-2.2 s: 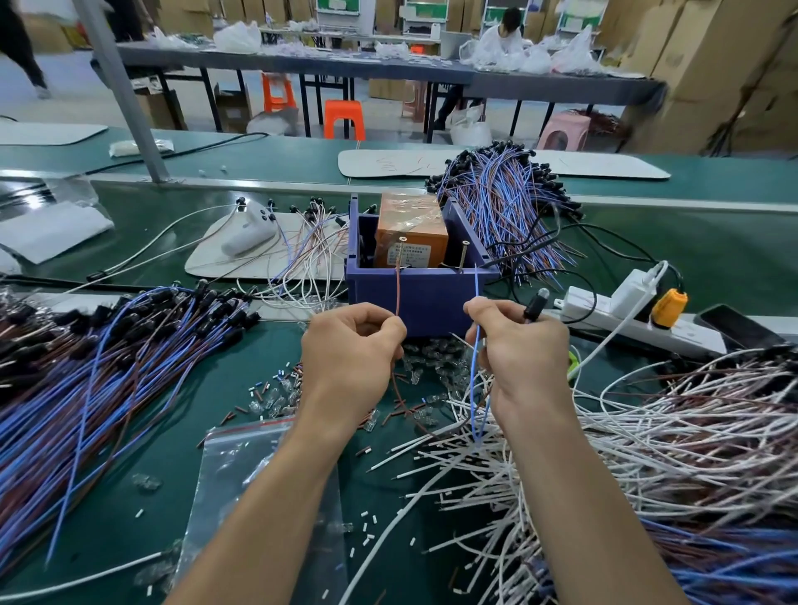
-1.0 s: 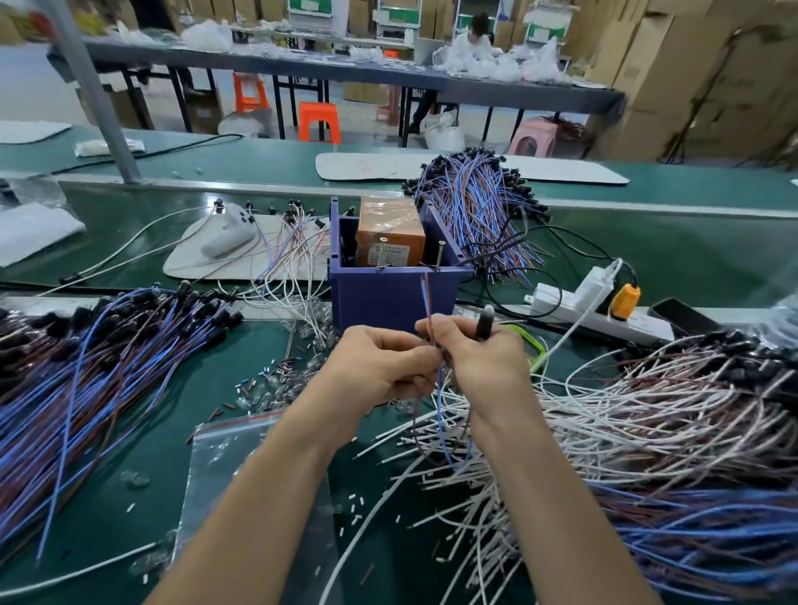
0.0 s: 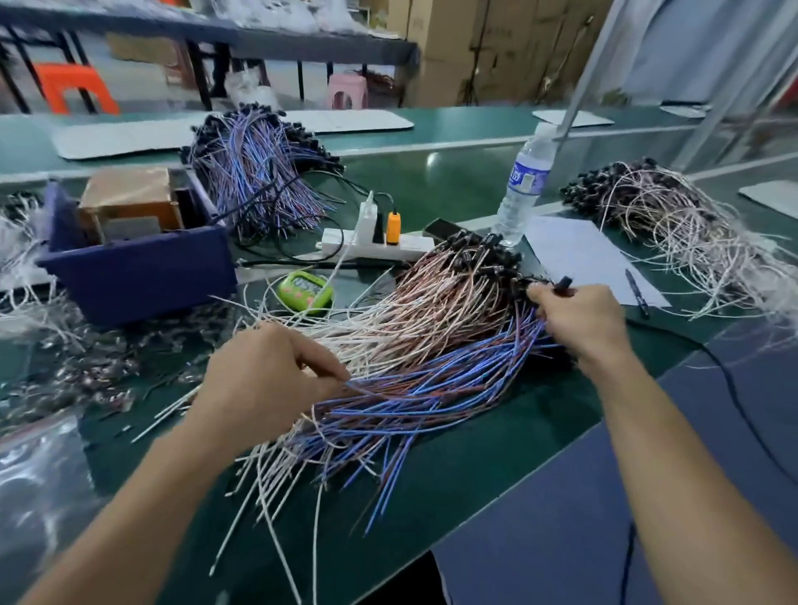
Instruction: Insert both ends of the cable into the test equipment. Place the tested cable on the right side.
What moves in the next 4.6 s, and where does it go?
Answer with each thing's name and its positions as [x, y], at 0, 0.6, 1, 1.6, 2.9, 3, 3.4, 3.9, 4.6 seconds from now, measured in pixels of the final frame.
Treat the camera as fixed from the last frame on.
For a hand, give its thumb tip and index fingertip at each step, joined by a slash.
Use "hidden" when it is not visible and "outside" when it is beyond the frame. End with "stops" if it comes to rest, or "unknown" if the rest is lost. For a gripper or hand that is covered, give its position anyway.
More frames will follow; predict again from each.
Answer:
blue and brown cable with bulb: hidden hidden hidden hidden [135, 365] [145, 361] [127, 458] [136, 491] [175, 475]
left hand: [345, 380]/[352, 380] [256, 348]/[274, 332] outside outside [28, 435]/[27, 413] outside outside [95, 333]/[103, 343] [52, 333]/[44, 337]
right hand: [528, 284]/[537, 320] [344, 329]/[340, 333] [54, 383]/[43, 400] outside [229, 260]/[212, 269] [236, 258]/[222, 270] [141, 330]/[110, 354] [107, 374]/[98, 384] [114, 379]/[103, 387]

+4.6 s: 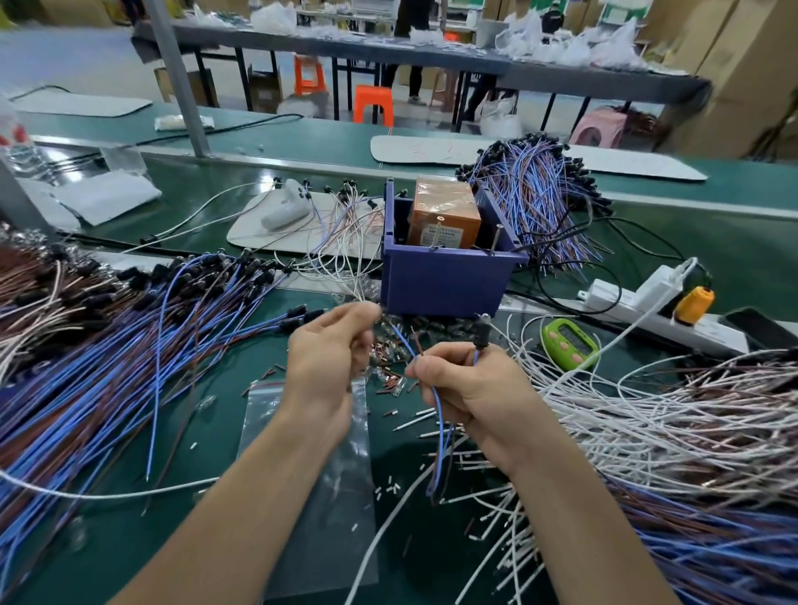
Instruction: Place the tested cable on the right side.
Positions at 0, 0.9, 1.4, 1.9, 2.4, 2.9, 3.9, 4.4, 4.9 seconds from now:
blue and brown cable with bulb: [435, 489] [452, 365] [455, 357] [456, 371] [457, 375] [460, 371] [453, 391] [520, 342] [796, 549]
left hand: [379, 311]/[381, 315] [397, 271]/[405, 257] [405, 269]/[415, 285] [415, 274]/[423, 289] [421, 276]/[430, 290] [426, 276]/[434, 291] [466, 306]/[472, 310] [392, 262]/[397, 265] [617, 496]/[618, 509]
right hand: [411, 371]/[409, 378] [510, 267]/[500, 270] [516, 261]/[514, 271] [507, 285]/[504, 286] [504, 279]/[504, 289] [503, 272]/[505, 287] [475, 279]/[463, 295] [650, 306]/[633, 328] outside

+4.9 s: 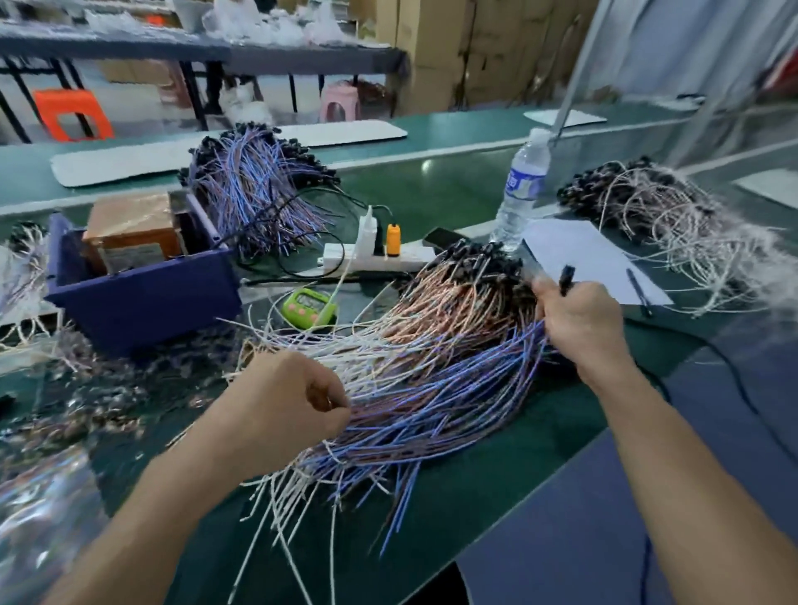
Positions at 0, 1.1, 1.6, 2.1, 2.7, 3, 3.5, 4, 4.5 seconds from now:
left hand: [344, 413]/[342, 423] [98, 438]/[126, 380] outside outside outside outside outside outside outside
right hand: [535, 274]/[546, 321] [145, 395]/[134, 410] outside outside outside outside outside outside outside

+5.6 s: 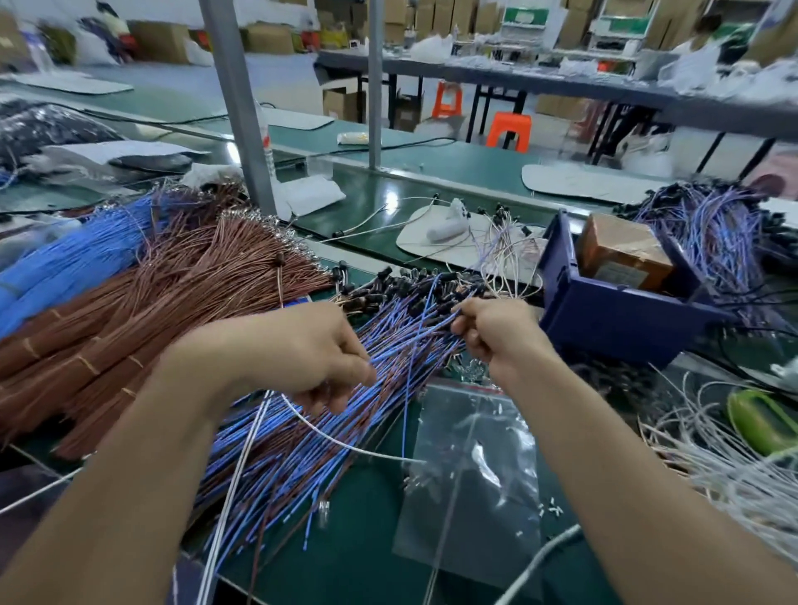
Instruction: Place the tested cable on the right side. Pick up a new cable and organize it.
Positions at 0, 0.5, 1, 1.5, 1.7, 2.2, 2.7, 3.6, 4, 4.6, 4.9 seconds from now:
blue and brown cable with bulb: [393, 349] [451, 356] [547, 421] [577, 433] [566, 473] [576, 501] [605, 522] [585, 484] [648, 405] [652, 425] [648, 426]
left hand: [365, 373]/[357, 392] [362, 339]/[365, 347] [532, 382]/[535, 357] [503, 331]/[507, 330] [529, 367]/[552, 361] [564, 370]/[559, 378] [539, 355]/[545, 363] [584, 346]/[600, 351] [603, 288]/[613, 296] [618, 313]/[641, 319] [618, 313]/[639, 322]
right hand: [465, 312]/[456, 319] [556, 310]/[561, 305] [608, 356]/[602, 357] [618, 390]/[610, 394] [591, 385]/[577, 394] [576, 369]/[571, 387] [554, 390]/[551, 406] [585, 372]/[586, 375] [724, 329]/[720, 330] [703, 342]/[693, 345] [698, 344]/[692, 347]

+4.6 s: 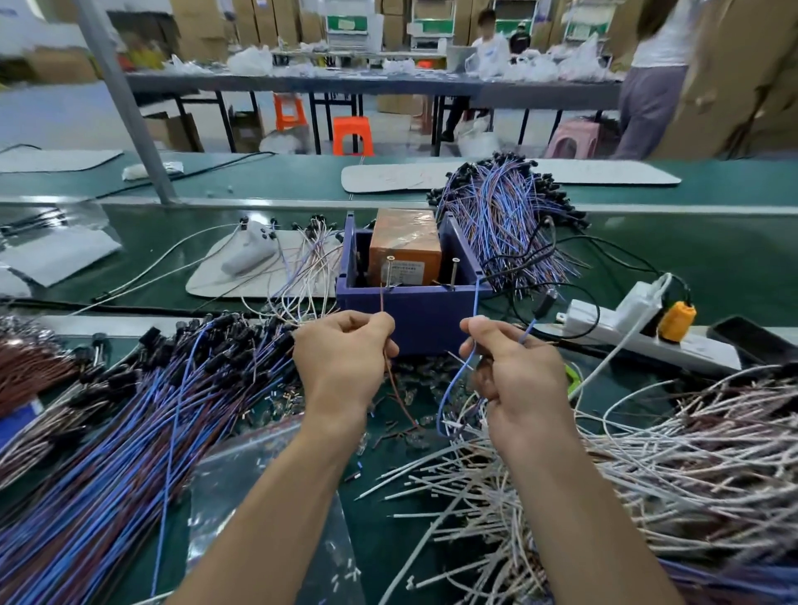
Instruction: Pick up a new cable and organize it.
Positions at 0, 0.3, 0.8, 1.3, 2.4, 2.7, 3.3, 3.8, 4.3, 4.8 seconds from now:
blue and brown cable with bulb: [441, 427] [438, 429] [446, 422] [443, 420] [554, 493] [694, 524] outside hidden hidden hidden
left hand: [388, 319]/[401, 322] [388, 319]/[401, 325] [390, 313]/[401, 322] [392, 314]/[402, 320] [468, 346]/[477, 349] [527, 437]/[532, 454] [649, 583]/[638, 595] [480, 456]/[500, 469] [263, 457]/[293, 424] [192, 427]/[180, 372]
right hand: [470, 324]/[462, 330] [467, 327]/[461, 332] [465, 318]/[460, 331] [452, 316]/[452, 327] [655, 345]/[602, 357] outside outside [555, 495]/[597, 583] [305, 440]/[316, 470] [241, 377]/[243, 378]

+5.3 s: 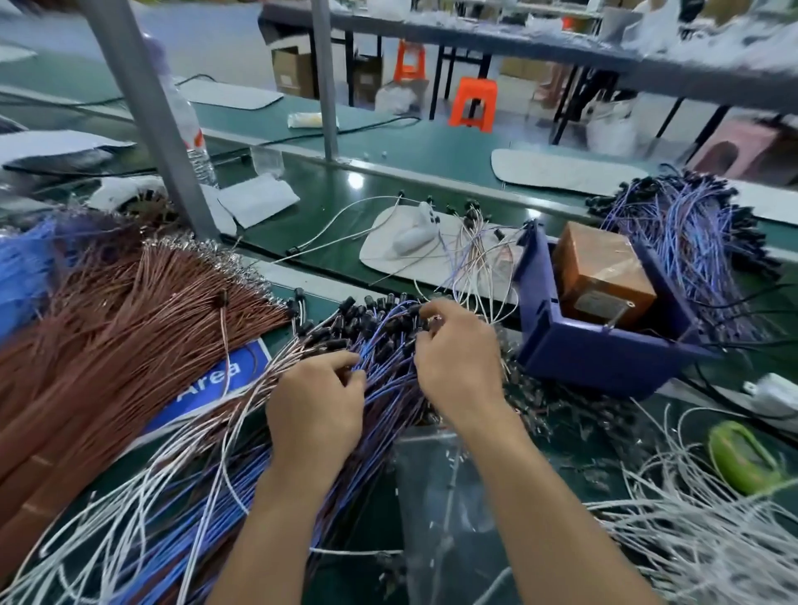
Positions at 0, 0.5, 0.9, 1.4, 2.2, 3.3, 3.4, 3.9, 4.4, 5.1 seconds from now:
blue and brown cable with bulb: hidden [402, 364] [447, 396] [573, 459] [657, 503] [649, 514] [652, 509] [640, 492] stops
left hand: [357, 363]/[355, 350] [411, 369]/[416, 346] [428, 401]/[442, 395] [465, 411]/[477, 413] [514, 446]/[523, 444] [567, 356]/[593, 370] [574, 363]/[611, 369] [580, 351]/[597, 367] [601, 355]/[617, 371] [612, 355]/[627, 369]
right hand: [426, 333]/[413, 312] [473, 320]/[467, 316] [522, 326]/[526, 332] [636, 407]/[635, 413] [641, 488]/[627, 498] [710, 408]/[719, 423] [708, 397]/[719, 408] [692, 396]/[720, 414] [693, 396]/[715, 410] [675, 386]/[684, 397]

